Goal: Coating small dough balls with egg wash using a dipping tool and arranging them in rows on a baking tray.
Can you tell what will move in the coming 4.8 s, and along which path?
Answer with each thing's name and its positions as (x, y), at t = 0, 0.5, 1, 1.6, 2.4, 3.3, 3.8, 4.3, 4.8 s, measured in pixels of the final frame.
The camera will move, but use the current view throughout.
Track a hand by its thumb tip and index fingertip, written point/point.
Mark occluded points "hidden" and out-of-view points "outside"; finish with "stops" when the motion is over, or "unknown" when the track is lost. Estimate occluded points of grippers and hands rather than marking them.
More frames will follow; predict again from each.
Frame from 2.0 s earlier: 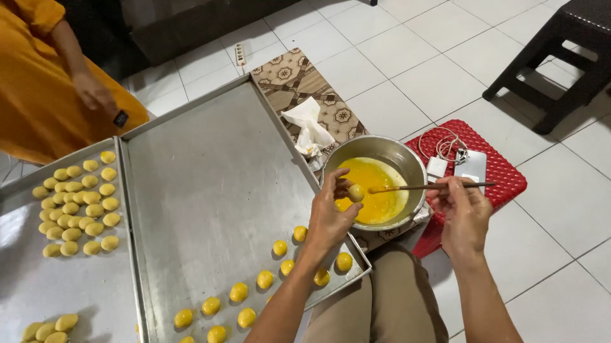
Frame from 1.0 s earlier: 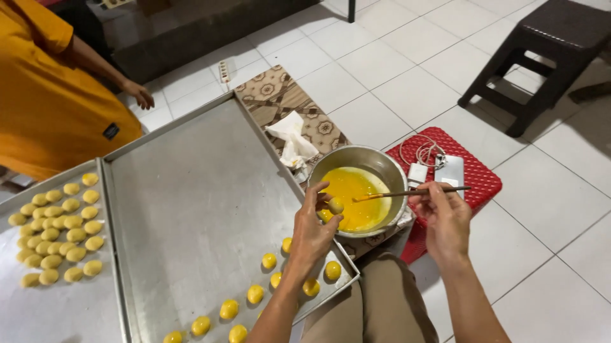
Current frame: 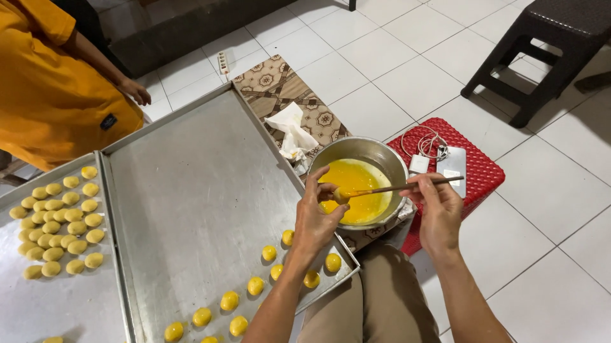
thin wooden-handled brush: (404, 187) (387, 197) (402, 188) (408, 192) (409, 190) (410, 191) (410, 193) (385, 195) (403, 186)
small yellow dough ball: (341, 195) (331, 197) (341, 197) (321, 193) (341, 200) (338, 199) (335, 196) (328, 193) (328, 191)
left hand: (346, 208)/(329, 168) (336, 211)/(320, 171) (345, 213)/(330, 171) (345, 214)/(322, 172) (342, 208)/(330, 182) (340, 207)/(325, 180) (336, 204)/(321, 177) (331, 200)/(312, 176) (332, 200)/(311, 175)
right hand: (424, 179)/(412, 179) (397, 189)/(388, 195) (425, 179)/(412, 182) (431, 184)/(417, 186) (434, 182)/(420, 184) (431, 184)/(417, 185) (436, 188)/(421, 187) (385, 194)/(382, 202) (427, 180)/(412, 182)

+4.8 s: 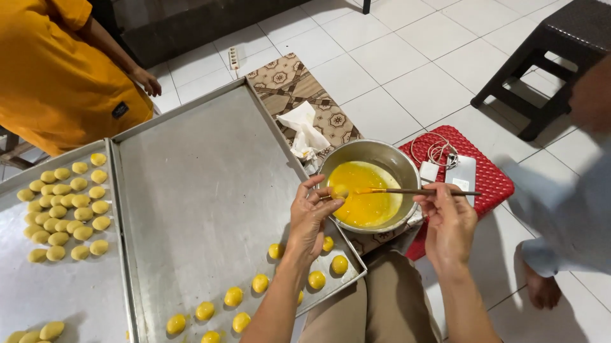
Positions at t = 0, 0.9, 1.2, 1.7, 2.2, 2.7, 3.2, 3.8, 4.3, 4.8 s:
thin wooden-handled brush: (416, 191) (413, 193) (419, 195) (425, 197) (422, 197) (423, 201) (428, 190) (417, 191) (406, 190) (403, 184)
small yellow dough ball: (340, 191) (345, 193) (345, 193) (347, 191) (352, 192) (350, 190) (330, 203) (251, 259) (255, 260) (259, 258)
left hand: (344, 201)/(323, 175) (343, 201)/(329, 177) (344, 201)/(330, 178) (344, 199)/(329, 177) (346, 201)/(335, 180) (345, 199)/(334, 179) (322, 214)/(313, 188) (244, 269)/(241, 245) (244, 265)/(242, 242) (217, 254)/(215, 239)
right hand: (442, 187)/(426, 188) (437, 188)/(422, 188) (446, 191)/(429, 190) (451, 194)/(436, 191) (445, 193)/(430, 192) (450, 197)/(438, 196) (444, 184)/(438, 183) (427, 184)/(417, 187) (418, 183)/(410, 185) (425, 194)/(419, 176)

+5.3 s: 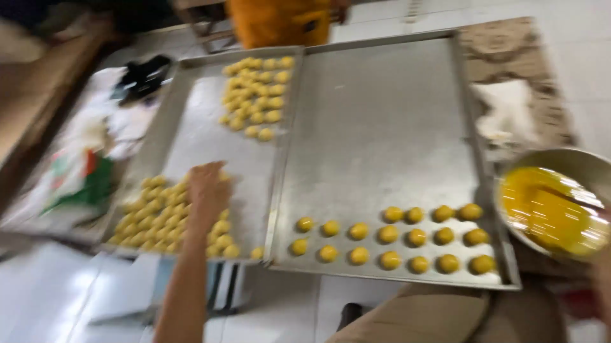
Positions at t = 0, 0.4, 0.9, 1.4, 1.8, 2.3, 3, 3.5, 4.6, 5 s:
thin wooden-handled brush: (589, 222) (572, 212) (604, 234) outside outside outside outside outside outside outside
small yellow dough ball: hidden hidden (282, 157) (540, 206) (567, 215) (556, 212) (554, 215) (565, 221) (574, 212) (569, 218)
left hand: (229, 181)/(224, 161) (209, 186)/(215, 185) (289, 166)/(282, 147) (537, 233)/(546, 193) (563, 232)/(570, 181) (555, 230)/(562, 179) (558, 232)/(559, 201) (563, 238)/(565, 208) (570, 223)/(575, 193) (561, 218)/(564, 204)

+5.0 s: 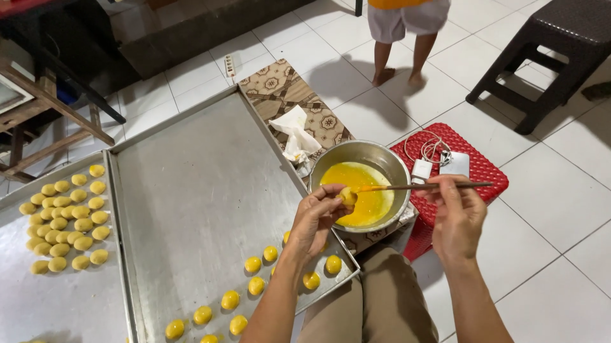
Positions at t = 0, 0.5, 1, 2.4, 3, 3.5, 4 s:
thin wooden-handled brush: (423, 187) (426, 187) (423, 181) (426, 198) (424, 199) (426, 193) (398, 194)
small yellow dough ball: (347, 196) (351, 199) (352, 204) (348, 197) (347, 193) (334, 196) (230, 269)
left hand: (341, 201)/(343, 187) (356, 212)/(346, 182) (356, 223)/(346, 180) (350, 205)/(340, 181) (344, 200)/(341, 185) (327, 205)/(325, 192) (229, 279)/(223, 269)
right hand: (446, 181)/(433, 182) (446, 180)/(430, 183) (440, 168)/(423, 175) (452, 193)/(439, 193) (443, 198)/(433, 196) (444, 191)/(440, 191) (427, 187)/(418, 190)

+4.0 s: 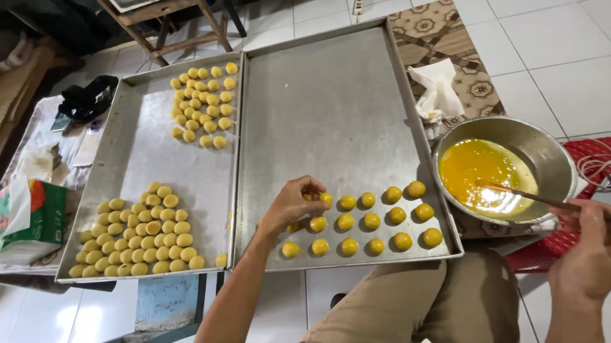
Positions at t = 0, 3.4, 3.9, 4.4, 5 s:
thin wooden-handled brush: (542, 199) hidden hidden (503, 169) (504, 189)
left hand: (328, 206)/(325, 195) (238, 190)/(234, 178) (171, 206)/(171, 200) (156, 212)/(157, 208) (179, 193)/(169, 192)

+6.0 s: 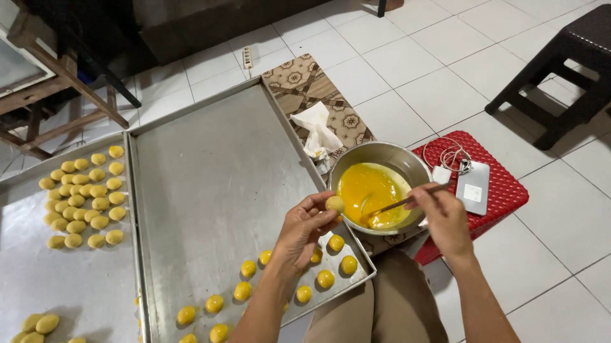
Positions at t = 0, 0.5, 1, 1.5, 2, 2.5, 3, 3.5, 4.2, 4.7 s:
thin wooden-handled brush: (409, 199) (444, 190) (446, 188) (445, 194) (447, 194) (401, 210) (437, 197) (432, 195) (437, 202) (436, 203)
small yellow dough ball: (334, 204) (365, 198) (373, 196) (367, 196) (363, 194) (358, 194) (360, 198) (366, 200) (366, 200) (361, 198)
left hand: (336, 213)/(333, 193) (365, 201)/(363, 187) (373, 199)/(369, 186) (368, 201)/(362, 186) (365, 204)/(356, 188) (362, 205)/(352, 184) (367, 209)/(353, 184) (370, 211)/(358, 185) (366, 202)/(358, 186) (363, 196)/(351, 184)
right hand: (414, 194)/(407, 197) (469, 182)/(453, 185) (471, 180)/(456, 184) (472, 187)/(456, 187) (469, 190)/(452, 189) (408, 204)/(403, 208) (462, 192)/(446, 191) (459, 191)/(443, 190) (459, 198)/(446, 197) (459, 203)/(450, 200)

